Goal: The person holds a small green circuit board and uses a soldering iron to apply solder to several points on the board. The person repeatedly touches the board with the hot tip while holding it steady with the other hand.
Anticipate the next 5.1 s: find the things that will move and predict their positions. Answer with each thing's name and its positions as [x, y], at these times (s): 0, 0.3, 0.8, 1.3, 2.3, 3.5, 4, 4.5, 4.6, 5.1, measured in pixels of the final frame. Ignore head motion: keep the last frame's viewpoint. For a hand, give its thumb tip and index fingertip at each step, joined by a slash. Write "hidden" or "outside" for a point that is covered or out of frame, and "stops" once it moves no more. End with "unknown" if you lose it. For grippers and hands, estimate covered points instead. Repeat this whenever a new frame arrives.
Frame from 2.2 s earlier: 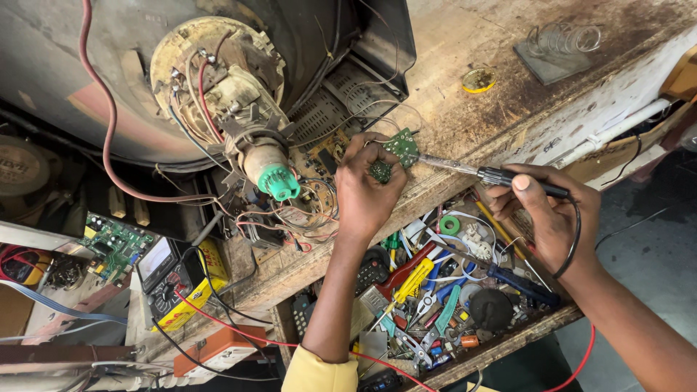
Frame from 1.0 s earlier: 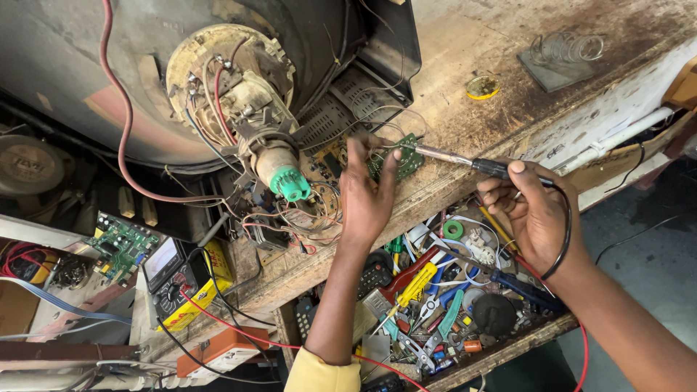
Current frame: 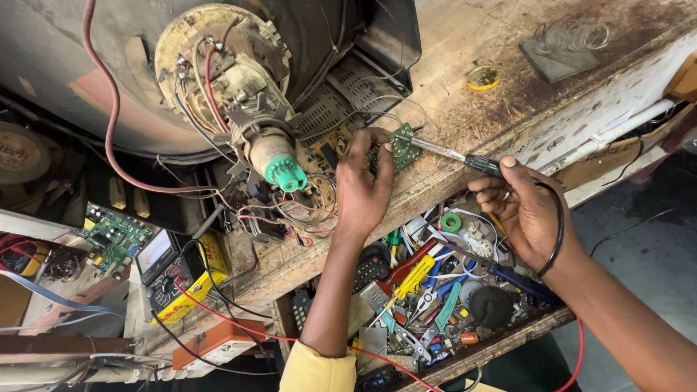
right hand: [511, 163]/[492, 175] [510, 165]/[494, 177] [512, 163]/[485, 178] [510, 162]/[486, 178] [526, 159]/[499, 175] [526, 160]/[504, 175] [519, 165]/[500, 180] [513, 168]/[494, 176] [512, 168]/[493, 175] [506, 171]/[491, 172]

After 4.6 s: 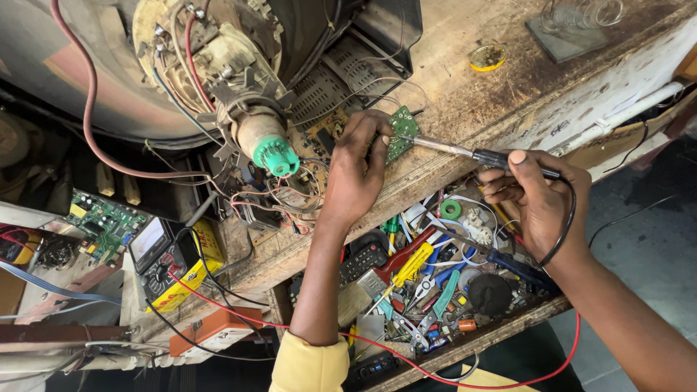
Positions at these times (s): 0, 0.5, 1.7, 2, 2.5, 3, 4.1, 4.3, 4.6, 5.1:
black-handled soldering iron: [480, 157] [478, 157] [477, 156] [478, 156] [478, 156] [477, 155] [558, 134] [559, 131] [599, 61] [566, 43]
right hand: [518, 156]/[498, 163] [512, 159]/[496, 160] [513, 156]/[495, 158] [513, 155]/[495, 159] [509, 156]/[495, 159] [508, 157]/[495, 153] [603, 130]/[591, 137] [611, 125]/[593, 131] [625, 70]/[630, 56] [583, 41]/[585, 42]

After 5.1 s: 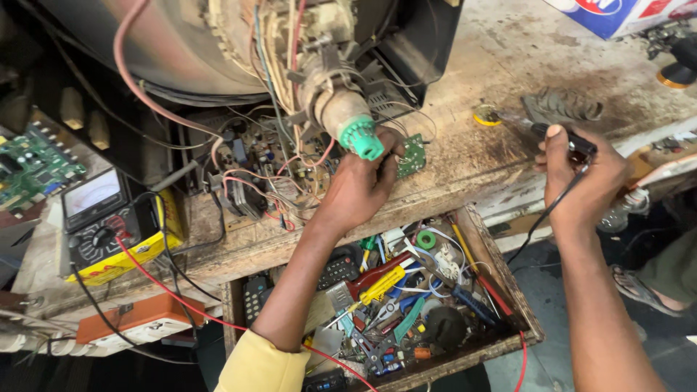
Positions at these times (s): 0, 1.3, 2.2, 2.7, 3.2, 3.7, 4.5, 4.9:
black-handled soldering iron: [544, 130] [521, 173] [500, 174] [496, 174] stops
left hand: [392, 163]/[399, 149] [411, 166]/[397, 115] [390, 159]/[387, 122] [392, 160]/[380, 137] [391, 161]/[379, 131] [391, 161]/[381, 133] [393, 163]/[380, 139] [392, 163]/[379, 149]
right hand: [558, 131]/[555, 133] [568, 178]/[542, 182] [542, 175]/[523, 179] [536, 176]/[518, 180] [525, 178]/[511, 183] stops

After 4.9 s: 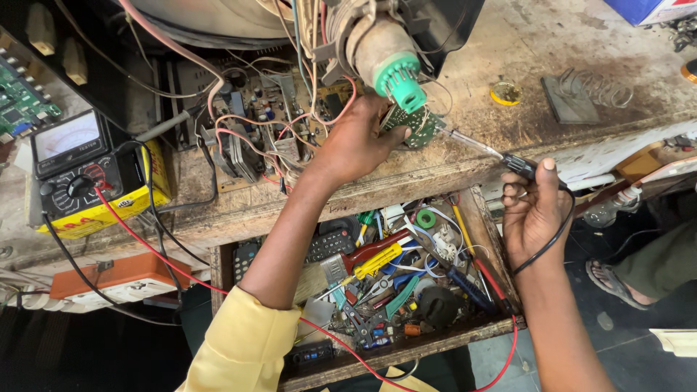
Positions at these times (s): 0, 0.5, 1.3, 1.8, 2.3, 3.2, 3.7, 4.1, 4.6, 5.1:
black-handled soldering iron: [510, 161] [504, 155] [523, 167] [530, 168] [516, 160] [508, 159] stops
left hand: [406, 134]/[393, 117] [408, 131]/[396, 109] [406, 129]/[391, 119] [406, 130]/[392, 113] [406, 128]/[410, 96] [407, 128]/[397, 110] [407, 128]/[405, 101] [410, 128]/[414, 87] stops
right hand: [549, 162]/[527, 165] [540, 164]/[519, 161] [558, 169]/[542, 177] [571, 170]/[554, 176] [564, 164]/[540, 167] [552, 163]/[531, 167] [557, 170]/[536, 170] [550, 176]/[532, 168] [546, 180]/[534, 166] [544, 181]/[531, 170]

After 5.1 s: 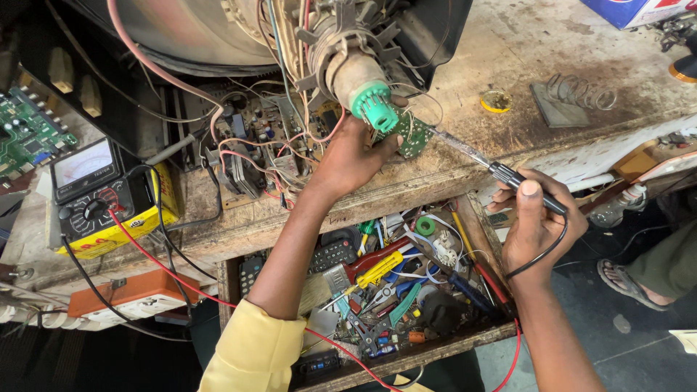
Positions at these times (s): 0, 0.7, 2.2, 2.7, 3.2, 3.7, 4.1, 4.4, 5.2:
black-handled soldering iron: [497, 170] [515, 172] [503, 181] [503, 186] [501, 181] [503, 182] [509, 183] stops
left hand: [399, 140]/[399, 103] [396, 145]/[419, 102] [396, 146]/[389, 107] [396, 145]/[384, 109] [396, 147]/[388, 112] [397, 151]/[394, 109] [400, 154]/[410, 111] [401, 156]/[414, 111] [400, 159]/[430, 113]
right hand: [530, 185]/[519, 175] [559, 188]/[541, 182] [549, 182]/[527, 190] [555, 188]/[531, 192] [553, 190]/[525, 189] [553, 183]/[532, 192] [556, 179]/[538, 188] [556, 181]/[541, 188] [561, 187]/[538, 202]

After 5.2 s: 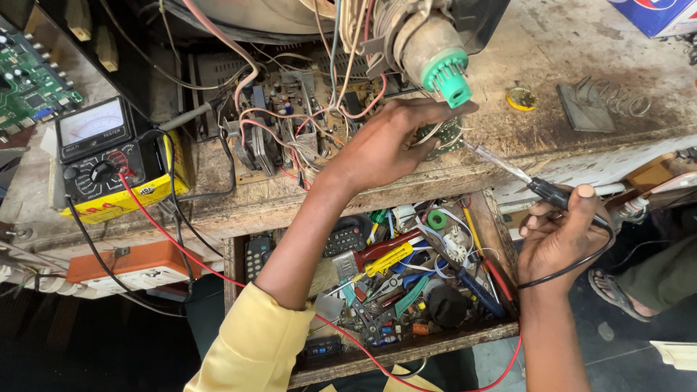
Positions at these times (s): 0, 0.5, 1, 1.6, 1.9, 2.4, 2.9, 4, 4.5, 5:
black-handled soldering iron: [537, 185] [539, 181] [538, 176] [524, 180] [525, 180] [521, 184] [520, 185] [517, 186] [530, 187] [608, 126]
small green circuit board: [441, 135] [442, 127] [438, 122] [437, 127] [439, 128] [440, 127] [440, 128] [437, 123] [433, 119] [439, 124]
left hand: [432, 146]/[474, 100] [431, 131]/[441, 98] [431, 123]/[421, 97] [431, 129]/[417, 108] [435, 133]/[420, 109] [436, 139]/[423, 109] [436, 138]/[424, 107] [433, 141]/[427, 116] [432, 126]/[402, 72] [436, 125]/[422, 85]
right hand: [592, 191]/[564, 204] [588, 186]/[566, 195] [587, 192]/[563, 187] [562, 200]/[544, 186] [564, 198]/[544, 183] [559, 201]/[543, 187] [558, 205]/[540, 190] [558, 203]/[537, 192] [571, 194]/[556, 199] [629, 140]/[626, 135]

